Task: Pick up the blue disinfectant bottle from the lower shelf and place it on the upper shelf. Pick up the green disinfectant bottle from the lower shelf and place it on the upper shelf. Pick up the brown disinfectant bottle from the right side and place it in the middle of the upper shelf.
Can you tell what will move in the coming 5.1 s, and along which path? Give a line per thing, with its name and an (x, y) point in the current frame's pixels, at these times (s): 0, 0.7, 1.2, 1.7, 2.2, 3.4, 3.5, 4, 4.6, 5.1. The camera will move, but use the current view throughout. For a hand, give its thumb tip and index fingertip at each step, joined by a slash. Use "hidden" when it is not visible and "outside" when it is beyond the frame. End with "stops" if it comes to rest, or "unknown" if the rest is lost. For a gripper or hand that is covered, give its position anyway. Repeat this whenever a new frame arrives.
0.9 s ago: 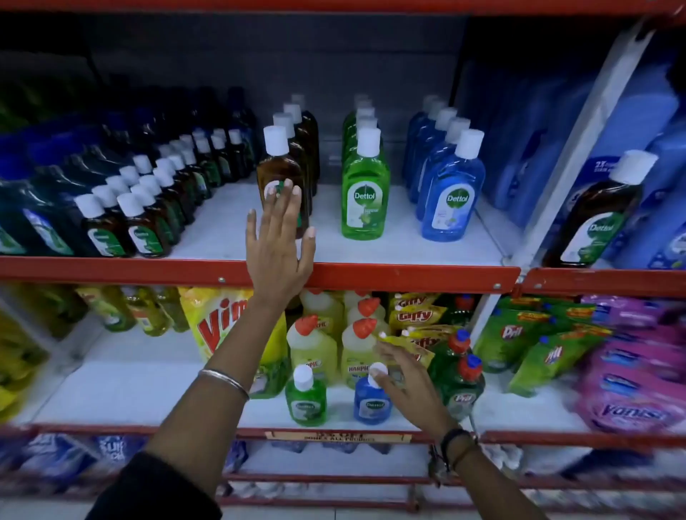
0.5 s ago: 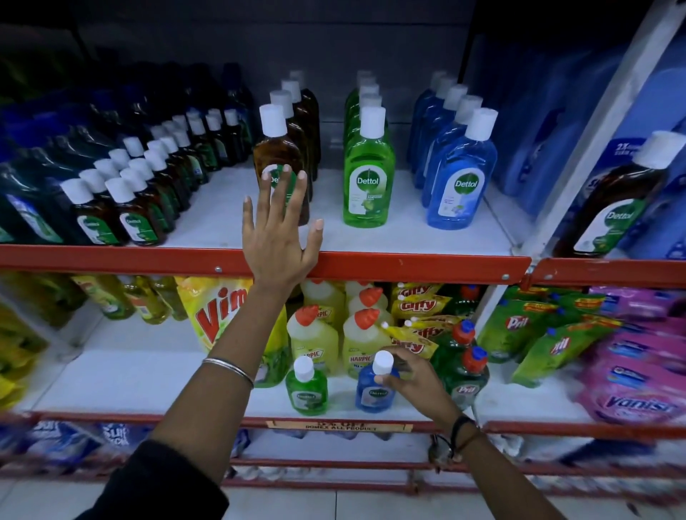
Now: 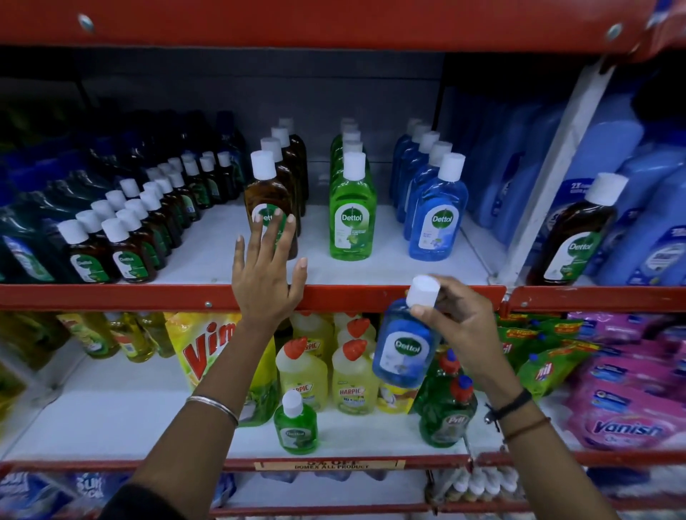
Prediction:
blue Dettol bottle: (406, 343) (444, 237) stops
green Dettol bottle: (296, 427) (296, 427) (296, 427) (296, 427) (300, 417) (348, 240) stops
brown Dettol bottle: (573, 241) (573, 241) (573, 241) (573, 241) (573, 241) (573, 241) (573, 241) (576, 230) (582, 233) (359, 244)
left hand: (300, 252)/(288, 213) (298, 254)/(286, 214) (295, 254)/(279, 215) (272, 265)/(261, 230) (274, 266)/(264, 230) (273, 267)/(264, 230) (273, 266)/(264, 230) (272, 268)/(264, 233) (272, 269)/(263, 235) (216, 264)/(208, 231)
right hand: (412, 309)/(416, 281) (452, 185)/(458, 171) (472, 199)/(492, 177) (305, 388)/(303, 368) (296, 400)/(297, 377) (347, 190)/(358, 167) (359, 191)/(371, 168) (584, 189)/(611, 174) (590, 171)/(631, 168) (338, 157)/(382, 156)

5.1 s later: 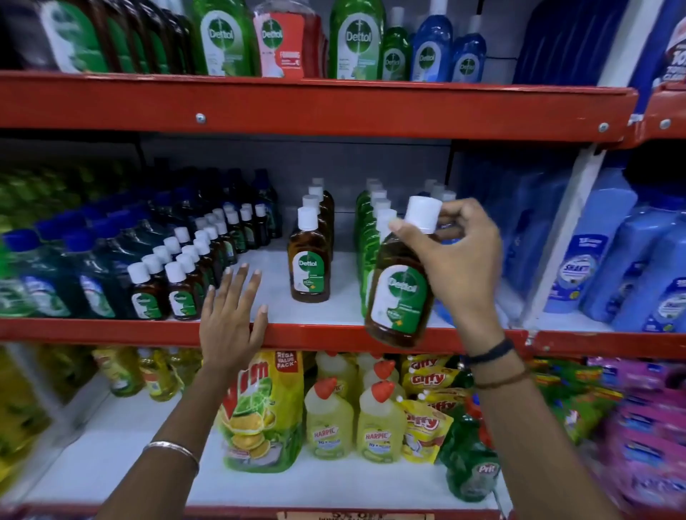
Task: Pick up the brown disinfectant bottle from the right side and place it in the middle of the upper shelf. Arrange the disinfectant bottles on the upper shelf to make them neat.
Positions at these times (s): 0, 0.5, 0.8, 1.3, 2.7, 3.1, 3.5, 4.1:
green Dettol bottle: (374, 268) (374, 268) (374, 268) (374, 268) (390, 282) (396, 280) stops
brown Dettol bottle: (402, 287) (307, 285) (314, 282) stops
left hand: (263, 303)/(256, 273) (257, 308)/(254, 279) (265, 303)/(261, 277) (270, 278)/(287, 249) (364, 270)/(364, 253) (402, 286)/(394, 264) (456, 261)/(449, 254) (468, 270)/(455, 259)
right hand: (394, 217)/(428, 216) (280, 238)/(308, 235) (300, 239)/(319, 230) (332, 282)/(329, 275) (442, 270)/(413, 250) (486, 288)/(475, 262) (519, 292)/(505, 269) (553, 276)/(507, 262)

